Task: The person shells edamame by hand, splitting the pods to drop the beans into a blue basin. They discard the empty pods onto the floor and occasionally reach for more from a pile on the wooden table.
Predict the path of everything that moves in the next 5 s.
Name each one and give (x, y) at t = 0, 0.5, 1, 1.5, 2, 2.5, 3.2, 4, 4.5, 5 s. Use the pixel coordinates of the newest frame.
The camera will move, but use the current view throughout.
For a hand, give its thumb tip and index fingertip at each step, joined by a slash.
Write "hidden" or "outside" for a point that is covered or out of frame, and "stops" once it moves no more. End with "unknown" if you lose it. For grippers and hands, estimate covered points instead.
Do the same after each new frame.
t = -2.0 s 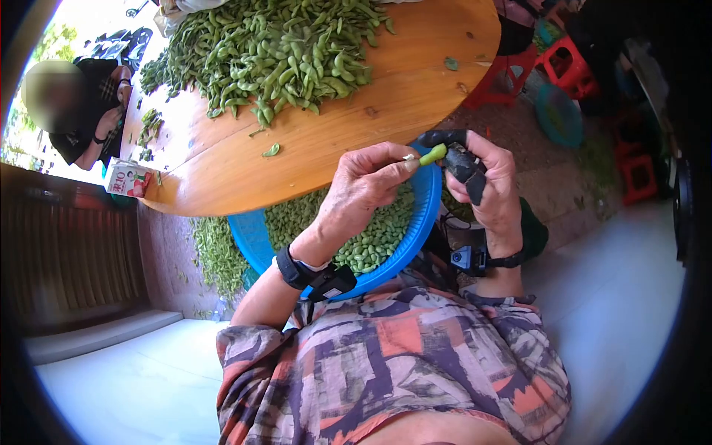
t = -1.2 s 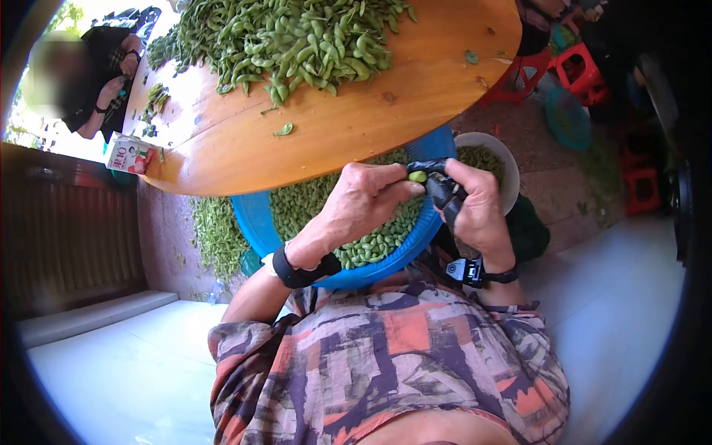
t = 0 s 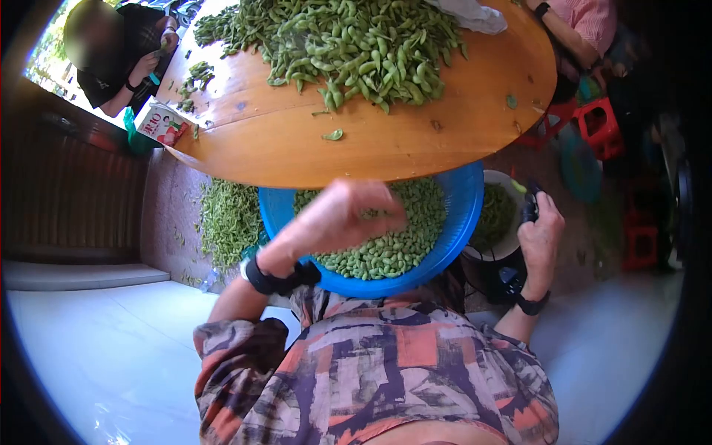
green edamame pod: hidden hidden hidden (418, 198) (422, 211) (420, 207) (420, 207) (405, 203) (404, 205) (405, 210)
left hand: (390, 224)/(399, 217) (335, 101)/(330, 93) (320, 87)/(315, 81) (408, 202)/(406, 200) (409, 212)/(406, 216) (410, 212)/(402, 214) (411, 213)/(410, 222) (405, 210)/(408, 218) (403, 238)/(401, 222) (399, 216)/(404, 213)
right hand: (535, 218)/(532, 195) (514, 215)/(510, 195) (484, 213)/(476, 194) (435, 211)/(419, 193) (444, 211)/(430, 218) (442, 217)/(436, 230) (438, 211)/(422, 209) (423, 223)/(421, 210) (420, 225)/(419, 212) (423, 218)/(421, 210)

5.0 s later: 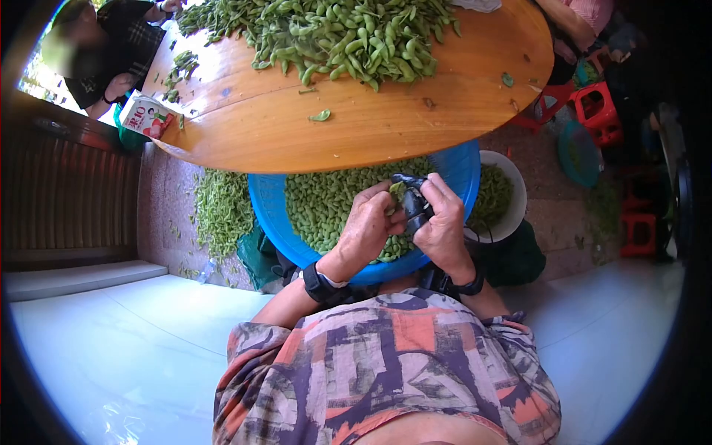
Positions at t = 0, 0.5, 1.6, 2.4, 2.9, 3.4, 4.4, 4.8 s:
green edamame pod: hidden hidden (413, 166) (417, 139) (398, 173) (439, 177) hidden hidden
green edamame pod: hidden hidden hidden hidden hidden hidden (386, 139) (411, 181)
left hand: (392, 198)/(396, 194) (314, 99)/(320, 93) (406, 170)/(401, 180) (414, 143)/(403, 158) (396, 176)/(405, 192) (402, 219)/(412, 207) (368, 153)/(384, 140) (403, 187)/(402, 188)
right hand: (416, 200)/(414, 191) (541, 202)/(542, 172) (435, 182)/(412, 157) (442, 162)/(430, 145) (414, 191)/(412, 177) (461, 192)/(461, 189) (446, 182)/(432, 151) (429, 201)/(417, 183)

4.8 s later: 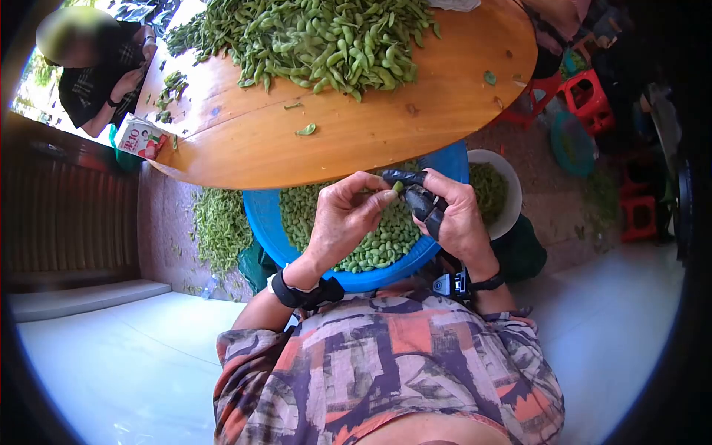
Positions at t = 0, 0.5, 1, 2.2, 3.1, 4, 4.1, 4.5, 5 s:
green edamame pod: (397, 188) (400, 192) (401, 198) (381, 197) hidden hidden hidden hidden hidden
left hand: (389, 194)/(389, 195) (394, 199)/(388, 201) (398, 203)/(390, 197) (375, 196)/(383, 190) (275, 82)/(278, 82) (383, 201)/(385, 203) (382, 208)/(391, 204) (380, 197)/(385, 196) (387, 201)/(381, 193)
right hand: (416, 205)/(402, 189) (417, 205)/(405, 185) (409, 210)/(403, 189) (405, 209)/(393, 189) (493, 189)/(486, 166) (409, 200)/(397, 197) (417, 204)/(409, 206) (408, 205)/(400, 190) (409, 210)/(404, 197)

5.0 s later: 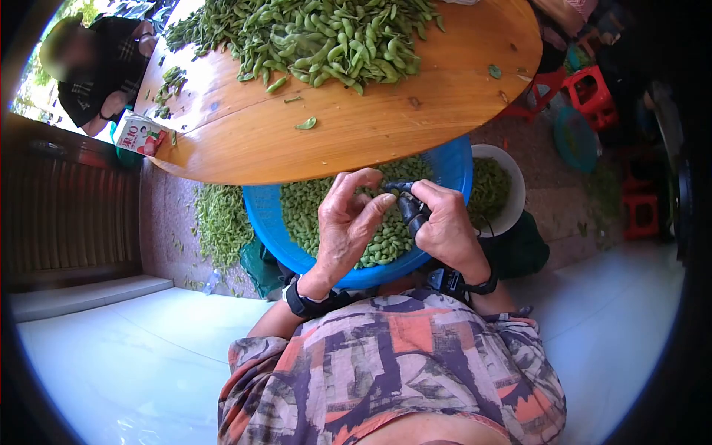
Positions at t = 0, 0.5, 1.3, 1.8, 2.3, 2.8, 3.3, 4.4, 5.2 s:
green edamame pod: (394, 194) (393, 228) (388, 196) (383, 192) (378, 193) (392, 190) (392, 184) (406, 182) hidden
left hand: (389, 197)/(383, 189) (386, 207)/(385, 209) (376, 196)/(387, 185) (378, 196)/(384, 202) (375, 195)/(370, 203) (373, 189)/(384, 192) (378, 192)/(380, 180) (381, 207)/(396, 196) (271, 85)/(271, 81)
right hand: (412, 206)/(406, 193) (415, 228)/(412, 227) (406, 217)/(400, 202) (402, 208)/(400, 194) (399, 210)/(395, 195) (418, 192)/(407, 193) (414, 191)/(411, 197) (425, 188)/(416, 181) (518, 180)/(516, 155)

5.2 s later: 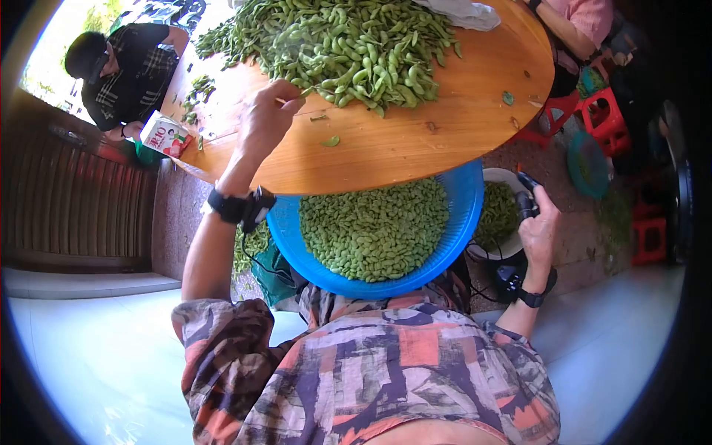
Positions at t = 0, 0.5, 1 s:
green edamame pod: (304, 93) (414, 202) (410, 214)
left hand: (298, 102)/(299, 98) (404, 213)/(402, 207) (411, 225)/(404, 216)
right hand: (526, 203)/(525, 179) (431, 216)/(419, 213) (426, 218)/(419, 221)

